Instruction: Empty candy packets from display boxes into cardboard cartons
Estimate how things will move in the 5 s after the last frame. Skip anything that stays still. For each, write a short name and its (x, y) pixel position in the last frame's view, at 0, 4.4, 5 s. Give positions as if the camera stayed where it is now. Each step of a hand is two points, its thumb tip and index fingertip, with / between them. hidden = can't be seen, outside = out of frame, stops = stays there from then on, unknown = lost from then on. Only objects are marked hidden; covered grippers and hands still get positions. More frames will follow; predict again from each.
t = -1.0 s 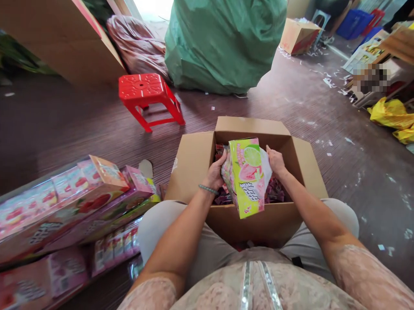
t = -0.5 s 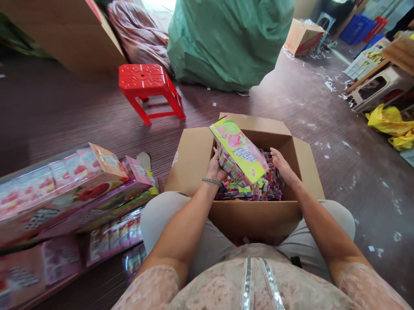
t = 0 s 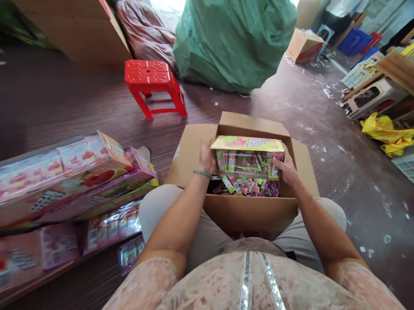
purple passion fruit candy display box: (131, 254) (231, 158) (245, 151)
left hand: (204, 134)/(219, 135) (222, 142)/(228, 144) (213, 143)/(232, 151)
right hand: (269, 156)/(273, 139) (277, 141)/(280, 153) unknown

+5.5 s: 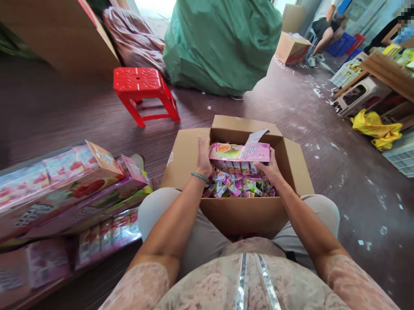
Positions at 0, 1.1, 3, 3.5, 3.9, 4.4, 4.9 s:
purple passion fruit candy display box: (239, 158) (236, 144) hidden hidden hidden hidden hidden
left hand: (201, 135)/(209, 131) (180, 131)/(203, 127) (171, 130)/(196, 132) (180, 140)/(195, 145) (192, 139)/(199, 145) (194, 138)/(201, 143) (126, 190)/(121, 194)
right hand: (259, 160)/(267, 146) (252, 151)/(266, 126) unknown

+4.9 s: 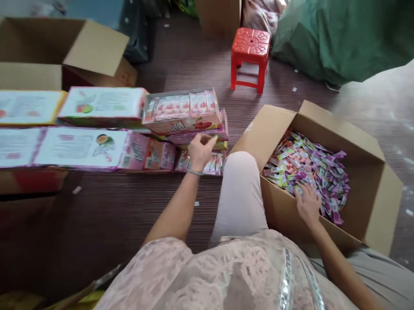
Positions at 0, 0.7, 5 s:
peach-red fruit candy display box: (182, 112) (182, 112) (324, 167)
left hand: (218, 138)/(213, 138) (204, 176)/(207, 152) (316, 149)/(316, 150)
right hand: (301, 190)/(301, 185) (297, 190)/(297, 193) (355, 166)/(362, 181)

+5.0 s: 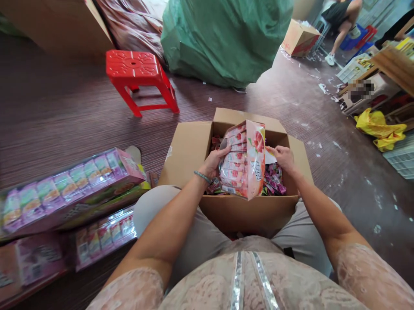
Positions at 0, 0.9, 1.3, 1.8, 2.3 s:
peach-red fruit candy display box: (243, 160) (251, 145) (248, 149) (254, 146) (252, 153)
left hand: (233, 148)/(236, 147) (198, 132)/(221, 136) (214, 135)/(227, 134) (201, 131)/(226, 132) (198, 129)/(220, 133)
right hand: (266, 146)/(275, 156) (274, 159)/(281, 139) (277, 159)/(280, 137) (278, 162)/(283, 136) (272, 175)/(286, 146)

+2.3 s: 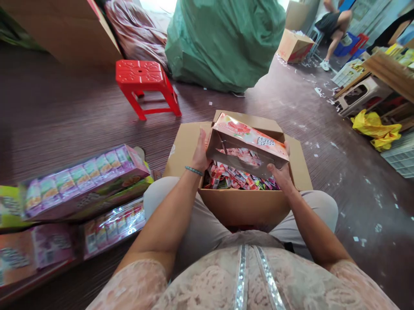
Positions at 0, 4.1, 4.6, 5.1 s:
pink-yellow grapefruit candy display box: (115, 227) (246, 152) (247, 149) (248, 145)
left hand: (199, 125)/(219, 130) (234, 139)/(240, 139) unknown

